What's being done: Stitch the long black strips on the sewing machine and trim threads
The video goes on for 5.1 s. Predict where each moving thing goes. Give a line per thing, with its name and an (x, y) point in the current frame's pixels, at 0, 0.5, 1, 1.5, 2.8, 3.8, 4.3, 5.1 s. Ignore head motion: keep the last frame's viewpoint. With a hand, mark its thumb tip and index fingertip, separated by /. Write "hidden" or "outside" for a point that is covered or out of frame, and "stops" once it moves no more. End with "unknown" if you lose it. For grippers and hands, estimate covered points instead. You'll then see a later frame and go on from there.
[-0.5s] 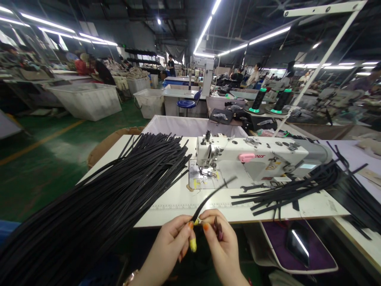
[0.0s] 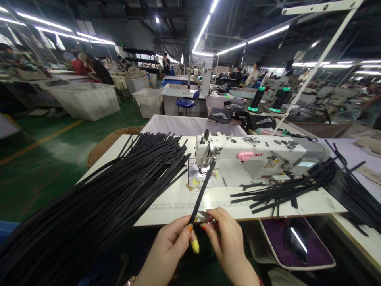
long black strip: (196, 207) (196, 207) (198, 208) (202, 209) (194, 208) (206, 209) (193, 202) (174, 194)
pink thread snips: (207, 218) (207, 220) (202, 221) (207, 232) (210, 221) (216, 235) hidden hidden
right hand: (206, 222)/(205, 216) (206, 226)/(204, 218) (202, 226)/(200, 220) (197, 229)/(199, 230) (208, 226)/(206, 216) (206, 226)/(201, 232) unknown

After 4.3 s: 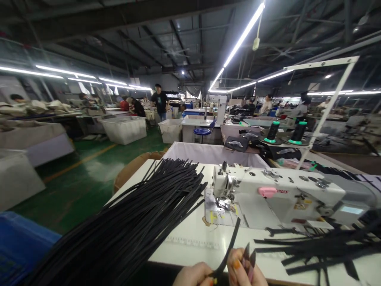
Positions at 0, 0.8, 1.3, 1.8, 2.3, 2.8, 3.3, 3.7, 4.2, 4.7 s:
long black strip: (213, 242) (194, 229) (205, 236) (205, 237) (208, 238) (204, 242) (207, 234) (209, 235) (214, 239) (215, 242)
pink thread snips: hidden hidden (218, 251) (218, 253) (218, 256) (241, 260) (218, 253) (217, 254) (215, 275) (220, 269)

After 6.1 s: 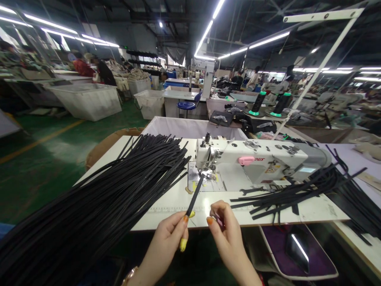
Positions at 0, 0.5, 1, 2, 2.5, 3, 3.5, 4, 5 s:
long black strip: (191, 206) (195, 206) (198, 207) (190, 207) (195, 209) (198, 209) (200, 209) (209, 216) (203, 212)
pink thread snips: (218, 218) (205, 221) (204, 221) (233, 224) (208, 221) (210, 223) (209, 249) (226, 229) (205, 249)
left hand: (189, 216)/(194, 228) (190, 221)/(199, 218) (193, 225)/(200, 225) (191, 218)/(197, 222) (194, 225)/(199, 220) (196, 226)/(201, 220) (196, 227)/(202, 221) (198, 230)/(204, 226) (193, 223)/(197, 225)
right hand: (210, 217)/(209, 213) (204, 226)/(203, 219) (204, 226)/(203, 219) (221, 215)/(224, 218) (206, 226)/(207, 218) (209, 228)/(209, 220) (212, 233)/(199, 218) (216, 221)/(212, 227) (204, 232)/(198, 234)

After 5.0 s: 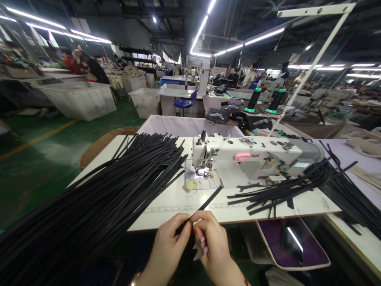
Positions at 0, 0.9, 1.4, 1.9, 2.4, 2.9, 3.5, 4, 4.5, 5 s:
long black strip: (199, 210) (189, 204) (193, 207) (193, 206) (196, 210) (192, 212) (195, 207) (197, 207) (200, 210) (202, 208)
pink thread snips: (201, 246) (211, 216) (203, 219) (204, 218) (208, 220) (224, 225) (204, 217) (204, 218) (215, 219) (206, 236)
left hand: (189, 221)/(194, 223) (185, 216)/(189, 211) (188, 222)/(192, 217) (188, 223)/(190, 216) (188, 225)/(192, 215) (185, 222)/(186, 212) (188, 221)/(191, 217) (190, 222)/(193, 218) (192, 223)/(195, 221) (192, 228)/(200, 222)
right hand: (200, 229)/(193, 231) (208, 219)/(209, 212) (203, 225)/(202, 217) (204, 224)/(204, 217) (210, 224)/(207, 220) (210, 218)/(206, 223) (204, 221)/(203, 215) (204, 224)/(203, 217) (212, 225)/(212, 215) (202, 226)/(193, 219)

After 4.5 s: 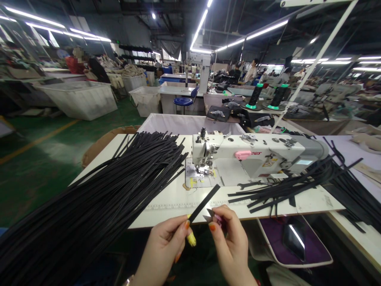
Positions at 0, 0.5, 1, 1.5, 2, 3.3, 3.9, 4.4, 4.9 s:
long black strip: (199, 208) (201, 207) (202, 212) (199, 209) (199, 208) (194, 204) (195, 204) (197, 206) (187, 201)
pink thread snips: (214, 218) (205, 235) (220, 224) (205, 259) (205, 231) (205, 212) (202, 214) (211, 214) (228, 219)
left hand: (190, 221)/(194, 219) (191, 227)/(199, 221) (193, 222)/(199, 219) (194, 215)/(200, 216) (190, 217)/(196, 211) (188, 218)/(195, 208) (190, 221)/(197, 210) (191, 222)/(199, 212) (187, 214)/(195, 216)
right hand: (211, 223)/(211, 214) (201, 224)/(192, 218) (212, 214)/(208, 220) (204, 234)/(197, 239) (202, 223)/(197, 225) (207, 218)/(204, 211) (204, 221)/(202, 213) (212, 217)/(208, 212) (213, 208)/(214, 220)

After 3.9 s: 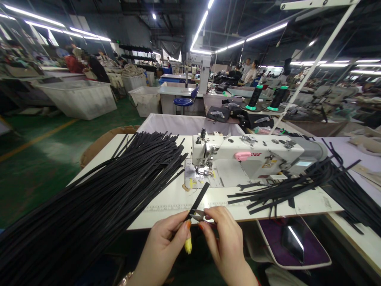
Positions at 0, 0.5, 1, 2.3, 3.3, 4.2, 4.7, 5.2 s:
long black strip: (195, 206) (197, 208) (187, 203) (191, 204) (199, 208) (198, 207) (201, 211) (193, 206)
pink thread snips: (202, 216) (211, 216) (228, 221) (203, 217) (206, 238) (215, 221) (228, 215) (229, 222)
left hand: (190, 223)/(197, 212) (192, 224)/(199, 213) (187, 216)/(195, 218) (192, 219)/(198, 214) (195, 222)/(201, 215) (197, 216)/(201, 213) (195, 215)/(202, 217) (193, 214)/(199, 209)
right hand: (204, 223)/(202, 215) (212, 219)/(209, 214) (214, 209)/(214, 222) (201, 221)/(201, 213) (205, 221)/(200, 225) (206, 216)/(201, 223) (213, 211)/(213, 222) (216, 220)/(219, 209)

